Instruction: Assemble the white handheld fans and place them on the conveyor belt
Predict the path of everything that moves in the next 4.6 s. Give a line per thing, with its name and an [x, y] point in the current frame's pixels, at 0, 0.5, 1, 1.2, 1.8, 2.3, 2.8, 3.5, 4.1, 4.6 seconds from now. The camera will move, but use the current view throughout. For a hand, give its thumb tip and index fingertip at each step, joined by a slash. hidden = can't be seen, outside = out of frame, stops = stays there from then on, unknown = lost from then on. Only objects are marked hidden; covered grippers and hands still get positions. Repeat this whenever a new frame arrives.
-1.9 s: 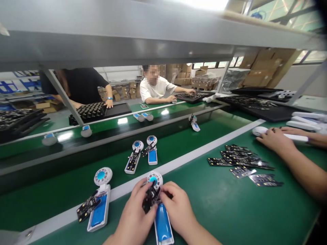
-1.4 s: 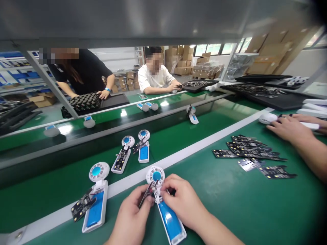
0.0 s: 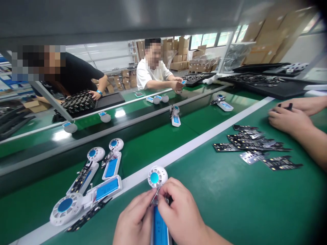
white handheld fan with blue battery: [175, 116] [175, 116] [175, 116] [166, 118] [176, 176] [175, 200] [183, 203] [196, 186] [195, 202] [201, 203]
left hand: [151, 203]/[159, 187] [153, 209]/[164, 194] [132, 125]/[126, 119] [158, 125]/[154, 124] [152, 172]/[152, 182] [137, 190]/[138, 177] [143, 179]/[151, 174] [163, 160]/[163, 159] [163, 180]/[169, 171] [163, 181]/[170, 172]
right hand: [164, 195]/[162, 202] [164, 196]/[160, 203] [166, 178]/[162, 173] [170, 173]/[166, 170] [175, 164]/[172, 170] [168, 174]/[162, 176] [165, 176]/[161, 178] [174, 166]/[170, 169] [170, 177]/[168, 183] [171, 179]/[169, 185]

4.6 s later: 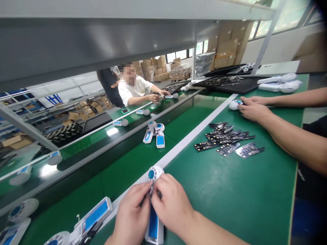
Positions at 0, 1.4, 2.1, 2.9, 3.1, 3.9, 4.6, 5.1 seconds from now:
white handheld fan with blue battery: [155, 203] outside stops
white handheld fan with blue battery: [149, 133] [130, 142] [126, 236] [134, 219] [140, 216] [149, 209] [13, 218] [13, 218]
white handheld fan with blue battery: [84, 225] [84, 225] [84, 225] [84, 225] [84, 225] [84, 225] [84, 225] [117, 231]
left hand: [149, 193]/[156, 183] [132, 148]/[129, 146] unknown
right hand: [157, 190]/[156, 196] [157, 181]/[152, 180] [155, 193]/[152, 201] [153, 200]/[151, 207] [152, 202]/[152, 210] [154, 203]/[153, 212] [153, 189]/[152, 183] [152, 197]/[148, 205]

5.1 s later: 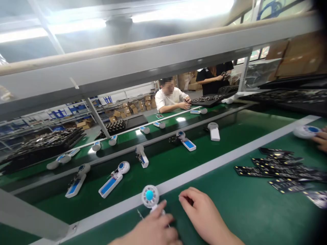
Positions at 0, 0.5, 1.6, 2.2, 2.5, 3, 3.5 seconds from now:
white handheld fan with blue battery: [154, 210] [171, 223] [169, 216] stops
left hand: [174, 244]/[177, 237] [147, 238]/[161, 227] [163, 216]/[168, 212] [164, 222]/[172, 212] [165, 222]/[173, 212] [166, 224]/[174, 214] [167, 224]/[175, 223]
right hand: [183, 198]/[179, 204] [181, 228]/[172, 231] [173, 215]/[171, 222] [174, 217]/[173, 225] [175, 218]/[175, 227] [176, 217]/[176, 225] [174, 220]/[172, 225]

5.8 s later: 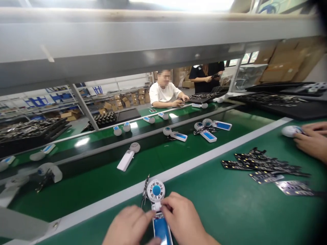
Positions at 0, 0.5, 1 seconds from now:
left hand: [154, 237]/[155, 217] [141, 206]/[148, 196] [156, 219]/[157, 205]
right hand: [166, 205]/[160, 211] [166, 212]/[160, 217] [163, 214]/[159, 217]

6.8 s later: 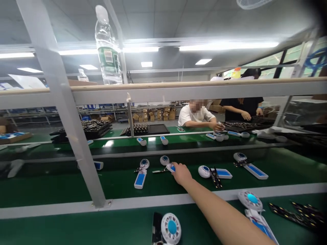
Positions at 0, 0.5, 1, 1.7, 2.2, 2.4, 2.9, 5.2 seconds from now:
white handheld fan with blue battery: [171, 231] outside outside outside outside outside [178, 243] [165, 167]
white handheld fan with blue battery: [170, 165] [232, 225] [238, 235] stops
right hand: [172, 171]/[173, 165] outside/[244, 231] outside outside outside outside outside unknown

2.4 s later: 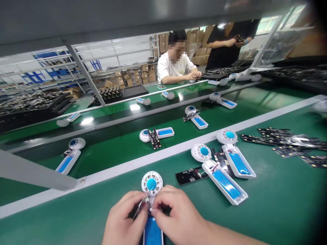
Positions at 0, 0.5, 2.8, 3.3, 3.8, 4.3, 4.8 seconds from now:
white handheld fan with blue battery: [152, 208] [156, 207] [119, 127] stops
white handheld fan with blue battery: [156, 134] [156, 134] [156, 134] [87, 152] [123, 175] [161, 196] [161, 195]
left hand: [146, 204]/[151, 198] [146, 207]/[154, 197] [109, 139]/[97, 132] [85, 150]/[78, 150] [113, 158]/[107, 155] [150, 196]/[147, 170] [145, 196]/[149, 175]

